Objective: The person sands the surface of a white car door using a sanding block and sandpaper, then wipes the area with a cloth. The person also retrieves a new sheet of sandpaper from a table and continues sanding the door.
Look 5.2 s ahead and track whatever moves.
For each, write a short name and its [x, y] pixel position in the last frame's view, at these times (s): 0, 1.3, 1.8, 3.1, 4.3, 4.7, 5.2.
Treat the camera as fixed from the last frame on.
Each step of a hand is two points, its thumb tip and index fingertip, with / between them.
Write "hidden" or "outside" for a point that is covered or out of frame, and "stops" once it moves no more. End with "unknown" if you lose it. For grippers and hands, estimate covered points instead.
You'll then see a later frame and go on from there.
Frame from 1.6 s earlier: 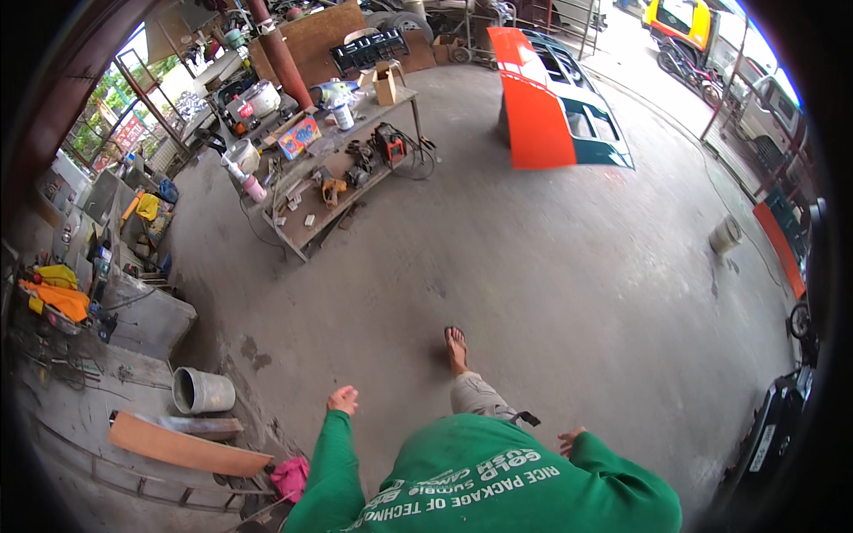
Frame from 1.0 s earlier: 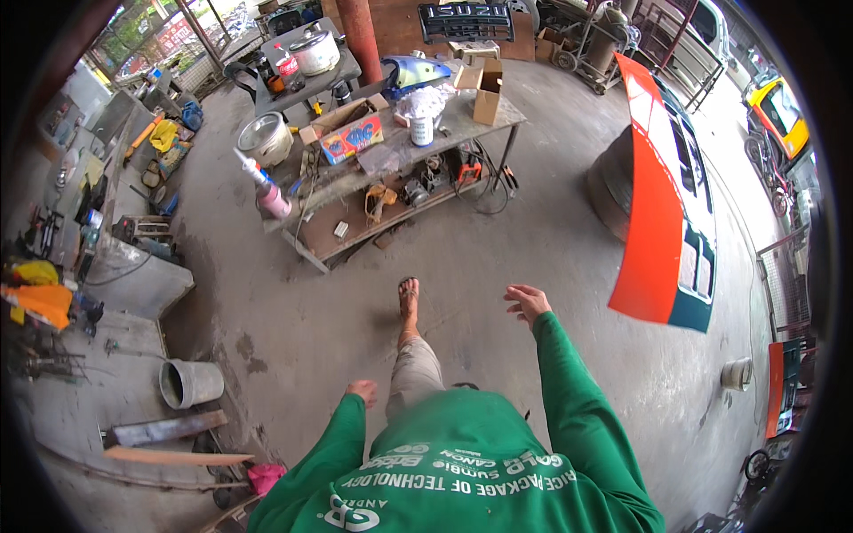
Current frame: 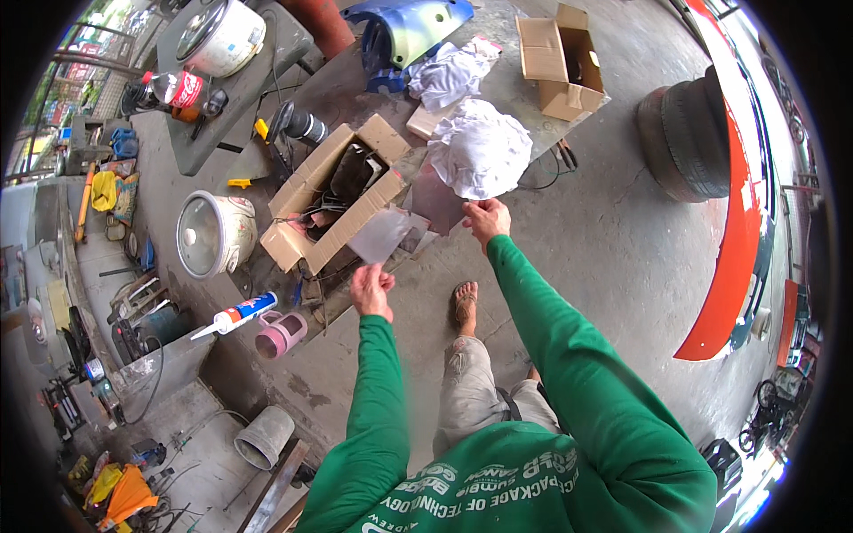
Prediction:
smaller metal putty scraper: [378, 236] [354, 254] [410, 257] outside outside outside outside
larger metal putty scraper: [437, 200] [424, 222] [470, 240] outside outside stops
left hand: [375, 263]/[375, 266] [400, 240]/[395, 247] [379, 266]/[378, 270] outside outside outside outside
right hand: [463, 206]/[467, 210] [443, 237]/[447, 240] [499, 252]/[505, 251] outside outside outside outside

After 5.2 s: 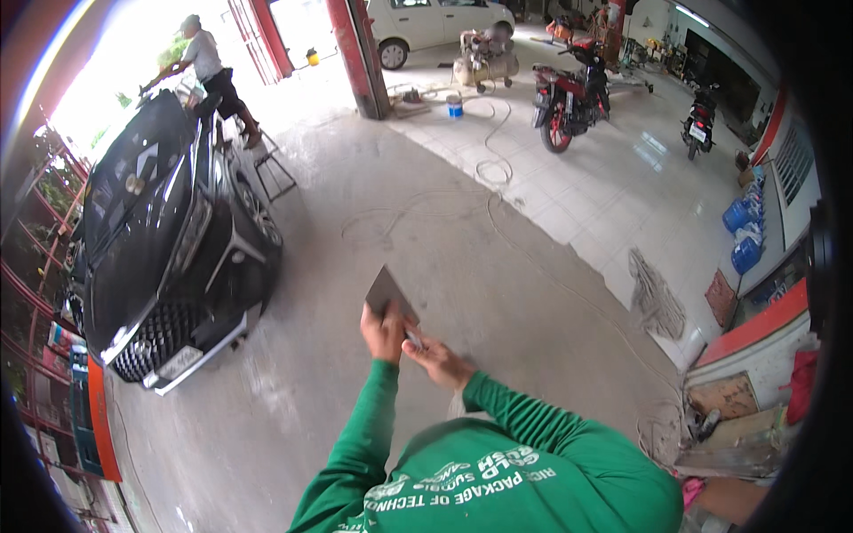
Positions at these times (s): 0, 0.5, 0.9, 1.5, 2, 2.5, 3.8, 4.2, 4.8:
smaller metal putty scraper: [388, 294] [361, 179] [335, 113] [314, 85] [311, 72] [308, 68] [290, 58] [278, 61] [287, 52]
larger metal putty scraper: [414, 338] [366, 143] [344, 106] [327, 97] [310, 69] [312, 65] [290, 57] [287, 64] [289, 56]
left hand: [393, 301]/[391, 295] [366, 182]/[362, 169] [341, 116]/[338, 113] [316, 86]/[315, 85] [312, 74]/[309, 70] [310, 68]/[309, 67] [290, 60]/[289, 57] [279, 61]/[278, 61] [287, 53]/[286, 52]
right hand: [406, 346]/[402, 321] [373, 120]/[370, 119] [337, 98]/[341, 102] [325, 84]/[326, 89] [316, 61]/[309, 73] [310, 60]/[312, 65] [290, 54]/[288, 58] [288, 62]/[287, 63] [289, 50]/[288, 53]

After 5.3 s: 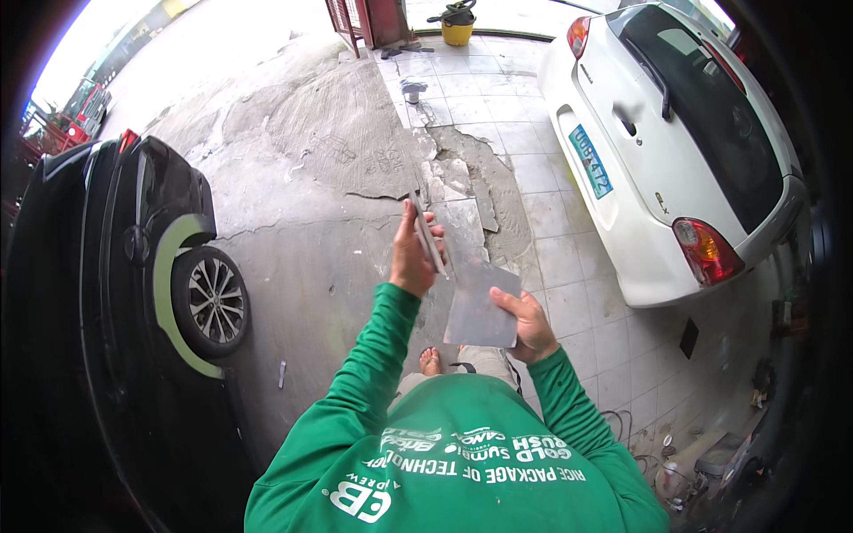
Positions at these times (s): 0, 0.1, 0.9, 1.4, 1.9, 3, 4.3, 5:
smaller metal putty scraper: [426, 235] [440, 204] [410, 57] [457, 4] [494, 0] outside hidden hidden
larger metal putty scraper: [481, 306] [474, 268] [473, 61] [487, 12] outside [573, 2] hidden hidden
left hand: [405, 205]/[429, 216] [424, 176]/[460, 194] [402, 59]/[414, 66] [461, 7]/[462, 6] outside/[491, 2] outside [571, 15]/[567, 18] [607, 20]/[604, 23]
right hand: [500, 290]/[486, 285] [488, 256]/[478, 252] [480, 50]/[474, 55] [482, 19]/[481, 13] outside [575, 1]/[574, 3] [583, 45]/[581, 48] [639, 44]/[636, 46]

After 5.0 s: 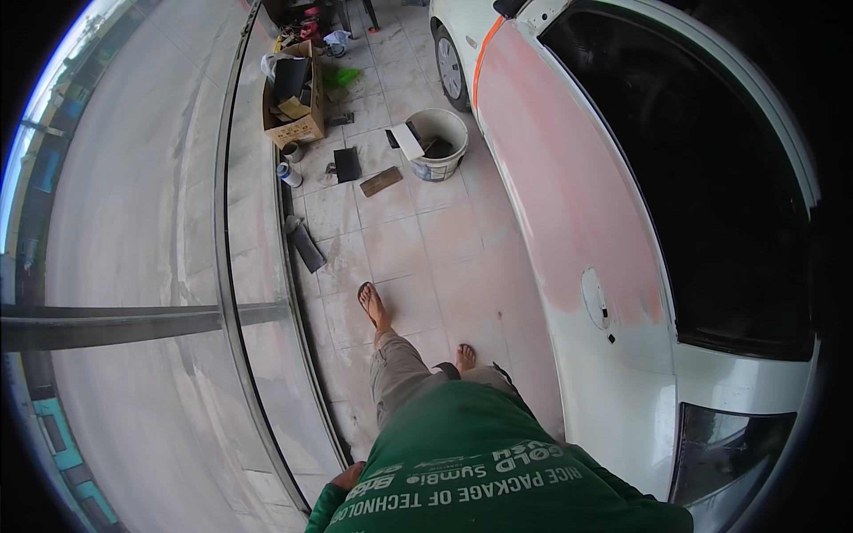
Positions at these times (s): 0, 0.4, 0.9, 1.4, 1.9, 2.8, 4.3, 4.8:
smaller metal putty scraper: hidden hidden [273, 201] outside hidden hidden hidden hidden
larger metal putty scraper: hidden hidden hidden [434, 137] [426, 149] [417, 165] [423, 100] [421, 112]
folded black sandpaper sheet: [392, 139] [392, 139] [392, 139] [392, 139] [392, 139] [407, 110] [434, 117] [424, 122]
white rectangular sanding block: [407, 140] [407, 140] [407, 140] [407, 140] [407, 140] [434, 133] [404, 108] [404, 108]
left hand: [373, 470]/[377, 468] [285, 358]/[296, 361] [271, 176]/[278, 190] outside outside [394, 118]/[399, 117] [418, 99]/[424, 98] [420, 107]/[426, 108]
right hand: [527, 449]/[523, 446] [460, 414]/[459, 412] [440, 260]/[435, 266] [439, 105]/[434, 131] [325, 149]/[320, 182] [417, 146]/[434, 155] [447, 132]/[447, 132] [442, 131]/[443, 130]

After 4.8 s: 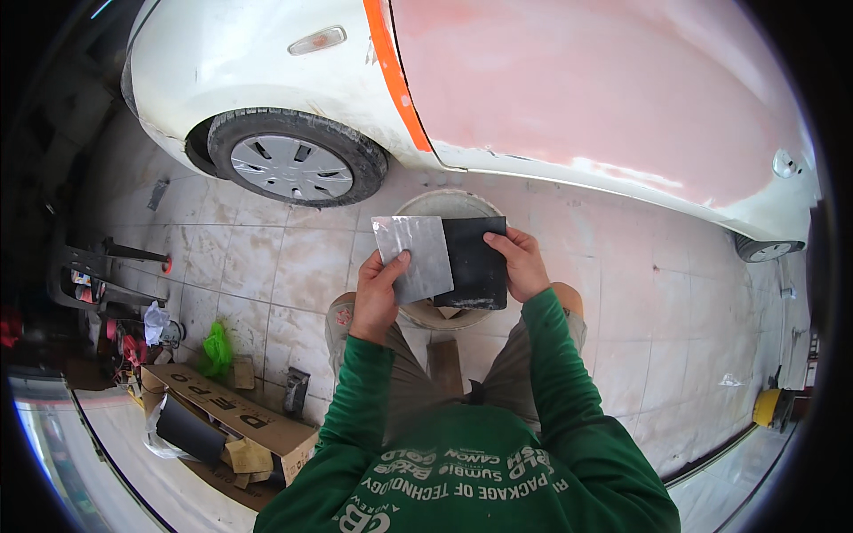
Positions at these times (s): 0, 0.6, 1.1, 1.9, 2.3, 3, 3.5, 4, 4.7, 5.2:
larger metal putty scraper: [414, 257] [394, 260] [419, 270] [423, 248] [414, 243] [418, 230] [355, 184] [275, 129] [382, 43] [389, 27]
folded black sandpaper sheet: [473, 263] [482, 245] [469, 233] [453, 249] [458, 259] [445, 266] [446, 250] [597, 5] outside outside
left hand: [404, 254]/[410, 242] [389, 261]/[384, 238] [425, 280]/[424, 264] [441, 271]/[433, 270] [413, 260]/[413, 245] [437, 258]/[437, 235] [426, 239]/[437, 235] [271, 129]/[261, 116] [384, 47]/[377, 21] [388, 36]/[382, 6]
right hand: [490, 232]/[479, 231] [505, 223]/[489, 221] [497, 223]/[487, 219] [448, 296]/[455, 262] [489, 260]/[486, 251] [480, 243]/[485, 224] [469, 220]/[464, 217] outside unknown

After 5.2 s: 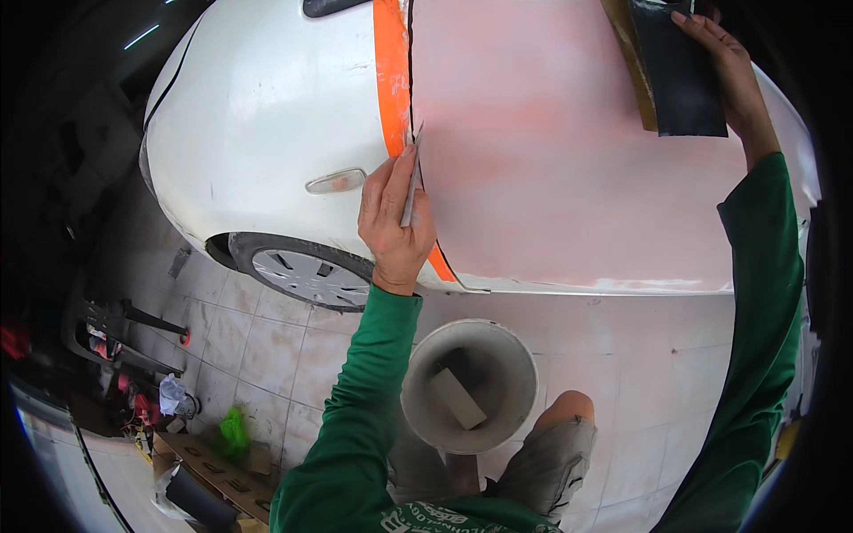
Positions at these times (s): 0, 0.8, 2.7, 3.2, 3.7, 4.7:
larger metal putty scraper: [413, 176] [405, 62] [420, 243] [444, 279] [451, 333] [417, 358]
folded black sandpaper sheet: [673, 69] [679, 76] hidden hidden [677, 117] [463, 365]
left hand: [412, 185]/[405, 151] [396, 95]/[395, 46] [417, 245]/[402, 216] [447, 284]/[426, 261] [447, 331]/[446, 319] [425, 373]/[403, 303]

